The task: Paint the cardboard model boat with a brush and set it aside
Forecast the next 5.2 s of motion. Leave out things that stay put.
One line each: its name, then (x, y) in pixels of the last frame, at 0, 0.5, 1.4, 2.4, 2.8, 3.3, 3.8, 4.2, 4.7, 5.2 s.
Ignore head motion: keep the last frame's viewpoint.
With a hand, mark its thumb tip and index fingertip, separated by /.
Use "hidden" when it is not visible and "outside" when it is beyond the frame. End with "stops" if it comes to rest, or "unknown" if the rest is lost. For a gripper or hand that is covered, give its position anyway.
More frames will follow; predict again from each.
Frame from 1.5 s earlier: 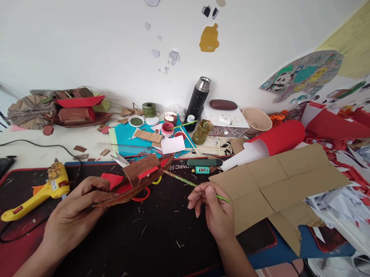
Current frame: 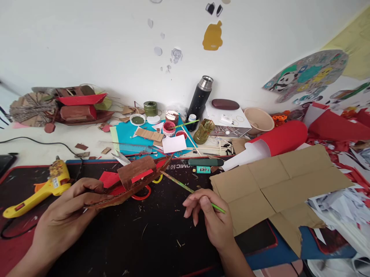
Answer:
brown and red cardboard model boat: (133, 182) (131, 184) (129, 187) (129, 188) (129, 189) (130, 189) (130, 190) (132, 190) (132, 190) (134, 182)
green-handled paintbrush: (191, 192) (195, 186) (194, 182) (194, 179) (194, 178) (194, 179) (194, 179) (193, 179) (190, 182) (194, 185)
left hand: (97, 198)/(107, 202) (94, 201)/(105, 205) (89, 208)/(102, 208) (91, 208)/(104, 211) (92, 208)/(105, 212) (92, 208)/(106, 211) (93, 208)/(108, 213) (93, 210)/(110, 212) (94, 209)/(108, 212) (106, 211)/(116, 209)
right hand: (203, 193)/(192, 198) (203, 188)/(192, 193) (202, 183)/(192, 188) (202, 180)/(192, 184) (202, 178)/(192, 182) (202, 179)/(192, 183) (202, 179)/(192, 183) (199, 179)/(189, 184) (197, 181)/(187, 186) (205, 187)/(193, 190)

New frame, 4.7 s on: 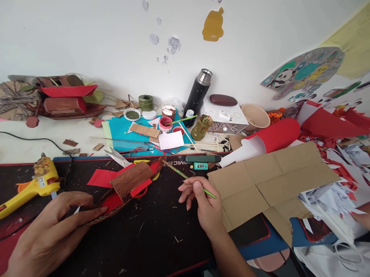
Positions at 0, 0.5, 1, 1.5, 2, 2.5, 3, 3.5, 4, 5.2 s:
brown and red cardboard model boat: (127, 188) (130, 180) (139, 184) (150, 186) (153, 187) (149, 186) (143, 186) (132, 163) (129, 174) (124, 183)
green-handled paintbrush: (188, 179) (193, 182) (197, 186) (198, 189) (201, 191) (203, 188) (206, 187) (212, 185) (190, 195) (190, 185)
left hand: (86, 208)/(103, 211) (100, 210)/(111, 208) (130, 216)/(138, 210) (155, 231)/(158, 222) (147, 153)/(153, 143) (151, 158)/(154, 161) (133, 155)/(135, 157) (112, 164)/(109, 166) (105, 181)/(102, 183) (102, 186)/(97, 190)
right hand: (196, 178)/(185, 183) (204, 184)/(191, 188) (208, 188)/(195, 191) (210, 191)/(195, 195) (215, 193)/(200, 197) (217, 191)/(202, 195) (221, 189)/(206, 194) (229, 190)/(213, 192) (205, 194)/(189, 203) (200, 184)/(186, 190)

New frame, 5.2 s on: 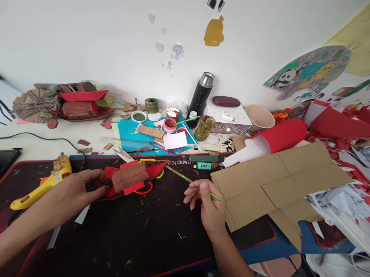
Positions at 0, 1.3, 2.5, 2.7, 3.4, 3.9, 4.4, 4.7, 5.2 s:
green-handled paintbrush: (193, 182) (195, 181) (185, 181) (191, 179) (179, 183) (184, 181) (197, 183) (192, 182) (185, 182)
right hand: (202, 181)/(189, 187) (205, 179)/(193, 185) (192, 178)/(181, 184) (197, 176)/(185, 182) (186, 180)/(175, 187) (188, 180)/(176, 186) (204, 181)/(192, 186) (200, 181)/(188, 186) (191, 180)/(179, 186)

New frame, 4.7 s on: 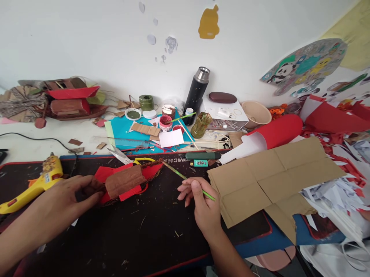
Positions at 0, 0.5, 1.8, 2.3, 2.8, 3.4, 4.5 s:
brown and red cardboard model boat: (126, 183) (126, 183) (126, 177) stops
green-handled paintbrush: (188, 180) (181, 180) (178, 197) (175, 203) (173, 203) (159, 212) (169, 202)
right hand: (196, 179)/(184, 185) (187, 178)/(176, 185) (185, 198)/(172, 204) (179, 206)/(165, 213) (174, 208)/(160, 213) (159, 226)/(145, 226) (170, 207)/(158, 213)

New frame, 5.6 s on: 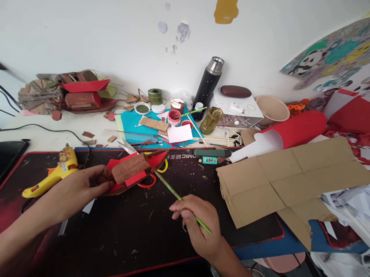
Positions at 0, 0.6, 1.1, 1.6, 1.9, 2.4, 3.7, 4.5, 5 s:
brown and red cardboard model boat: (131, 172) (132, 172) (132, 171) (137, 168) (139, 167) hidden (140, 165) stops
green-handled paintbrush: (182, 201) (175, 204) (195, 187) (182, 205) (178, 204) (163, 220) (172, 206) (168, 207) (171, 205)
left hand: (114, 179)/(107, 184) (114, 179)/(106, 185) (114, 180)/(108, 184) (118, 181)/(118, 180) (123, 180)/(122, 180) unknown
right hand: (183, 211)/(170, 212) (177, 214)/(163, 215) (197, 190)/(183, 194) (184, 214)/(169, 218) (180, 214)/(166, 216) (162, 238)/(151, 233) (175, 216)/(161, 221) (169, 221)/(156, 223) (176, 209)/(163, 215)

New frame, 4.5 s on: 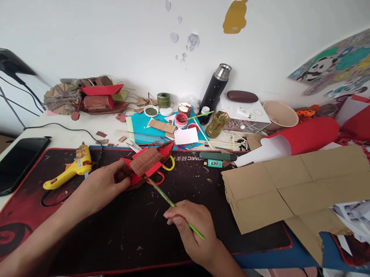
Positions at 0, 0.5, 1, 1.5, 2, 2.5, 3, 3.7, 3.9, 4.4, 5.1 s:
green-handled paintbrush: (174, 206) (177, 204) (182, 200) (174, 211) (175, 208) (171, 212) (162, 220) (161, 218) (169, 213) (168, 215) (154, 221)
right hand: (175, 219)/(162, 220) (182, 208)/(169, 213) (183, 205)/(171, 210) (177, 221)/(164, 222) (174, 221)/(161, 221) (169, 227)/(158, 227) (159, 235)/(149, 234) (158, 233)/(147, 234) (168, 225)/(157, 226) (168, 228)/(155, 229) (149, 238)/(142, 237)

